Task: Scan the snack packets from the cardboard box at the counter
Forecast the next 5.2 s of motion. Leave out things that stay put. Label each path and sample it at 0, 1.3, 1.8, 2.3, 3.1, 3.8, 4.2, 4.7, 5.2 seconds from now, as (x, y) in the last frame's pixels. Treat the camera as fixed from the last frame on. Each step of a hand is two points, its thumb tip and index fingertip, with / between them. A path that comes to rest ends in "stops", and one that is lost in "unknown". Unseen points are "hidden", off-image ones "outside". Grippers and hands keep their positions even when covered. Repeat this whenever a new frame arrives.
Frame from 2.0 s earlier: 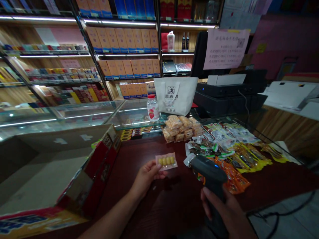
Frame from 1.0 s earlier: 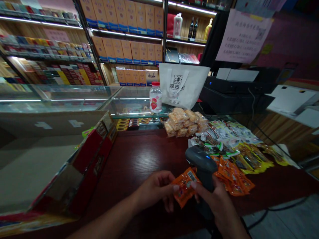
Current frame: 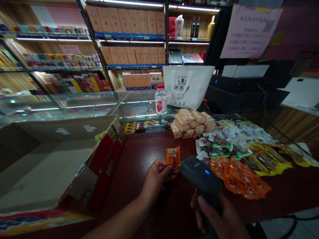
dark gray barcode scanner: (204, 187) hidden hidden (208, 192) outside (297, 192) (243, 177) (223, 174) (218, 197)
orange snack packet: (173, 157) (74, 126) (77, 167) hidden hidden hidden hidden hidden hidden
orange snack packet: hidden hidden hidden (224, 169) (239, 166) (231, 168) (226, 184) (187, 167) (184, 162)
left hand: (176, 165)/(166, 167) (79, 141)/(65, 141) (74, 168)/(71, 161) (80, 139)/(80, 135) (244, 184)/(240, 162) (223, 162)/(227, 158) (211, 199)/(212, 190) (188, 178)/(182, 181) (186, 174)/(177, 176)

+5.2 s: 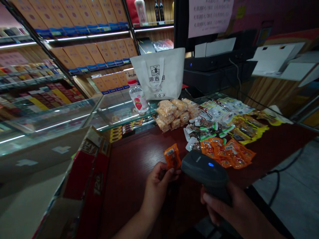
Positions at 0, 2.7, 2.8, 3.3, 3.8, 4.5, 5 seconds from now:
dark gray barcode scanner: (210, 181) (216, 175) (229, 170) (303, 159) (278, 159) (219, 153) (217, 156)
orange snack packet: hidden (216, 145) (216, 145) (222, 146) (223, 153) (196, 164) (194, 166)
left hand: (177, 168)/(170, 172) (92, 172)/(94, 156) (155, 166)/(159, 162) (225, 157)/(221, 149) (213, 139)/(218, 138) (188, 179)/(183, 164) (192, 174)/(185, 174)
right hand: (201, 193)/(203, 199) (215, 188)/(205, 188) (226, 182)/(216, 183) (284, 163)/(274, 169) (263, 161)/(255, 168) (204, 164)/(211, 168) (204, 166)/(210, 167)

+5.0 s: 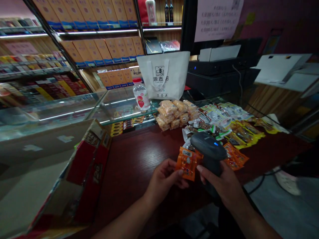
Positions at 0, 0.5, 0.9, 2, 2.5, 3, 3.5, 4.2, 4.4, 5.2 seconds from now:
dark gray barcode scanner: (210, 157) (204, 171) (204, 174) hidden hidden (197, 179) (261, 165) (253, 159) (237, 159) (200, 161)
orange snack packet: (187, 163) (172, 152) (170, 152) (13, 164) (30, 205) hidden hidden hidden hidden hidden
orange snack packet: hidden hidden hidden hidden hidden (206, 156) (204, 150) (208, 155) (217, 171) (185, 176)
left hand: (185, 171)/(179, 171) (175, 159)/(166, 162) (174, 158)/(165, 162) (54, 171)/(39, 181) (44, 204)/(30, 205) (51, 161)/(53, 158) (202, 156)/(200, 144) (200, 146)/(201, 147) (206, 155)/(202, 156) (178, 162)/(177, 153)
right hand: (197, 164)/(203, 166) (196, 180)/(196, 189) (194, 183)/(196, 189) unknown

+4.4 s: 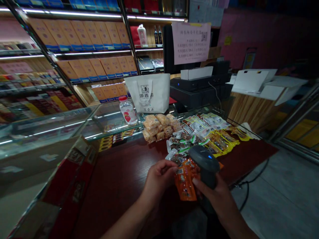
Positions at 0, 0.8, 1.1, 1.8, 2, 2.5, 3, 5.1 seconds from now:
dark gray barcode scanner: (206, 170) (176, 174) (178, 174) (183, 177) (184, 180) (180, 179) (179, 177) (197, 177)
orange snack packet: (185, 183) (159, 190) (161, 187) (158, 173) (153, 166) (154, 163) (153, 161) hidden
left hand: (179, 168)/(177, 169) (154, 177)/(157, 168) (154, 174)/(159, 165) (159, 176)/(160, 170) (157, 172)/(154, 166) (157, 169)/(154, 166) (155, 168)/(151, 166) unknown
right hand: (193, 177)/(198, 174) (165, 181)/(171, 180) (168, 181)/(174, 181) (172, 182)/(175, 176) (174, 183)/(176, 186) (170, 186)/(174, 180) (169, 184)/(173, 188) (189, 185)/(184, 189)

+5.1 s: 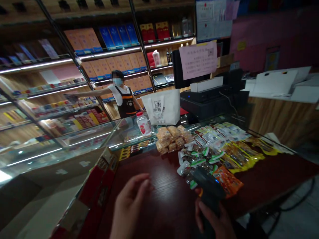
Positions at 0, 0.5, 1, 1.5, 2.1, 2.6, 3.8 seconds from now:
dark gray barcode scanner: (209, 193) (268, 191) (218, 183) (195, 175) (194, 185) (187, 191) (189, 189)
orange snack packet: hidden (208, 178) (193, 187) (180, 188) (168, 173) (165, 171) (165, 172)
right hand: (199, 200)/(196, 204) (246, 186)/(248, 180) (206, 185)/(207, 183) (182, 183)/(188, 176) (184, 192)/(189, 192) (179, 200)/(184, 204) (179, 199)/(186, 204)

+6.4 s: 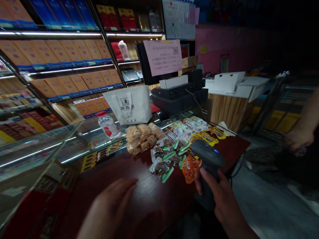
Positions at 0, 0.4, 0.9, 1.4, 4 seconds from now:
dark gray barcode scanner: (208, 167) (223, 165) (193, 172) (181, 175) hidden
orange snack packet: (189, 170) (188, 167) (178, 178) (164, 190) outside
left hand: (136, 191)/(139, 186) (189, 181)/(190, 179) (170, 202)/(174, 196) (150, 201)/(156, 201) outside
right hand: (200, 168)/(198, 173) (212, 163)/(211, 161) (182, 176)/(184, 175) (167, 187)/(173, 176) unknown

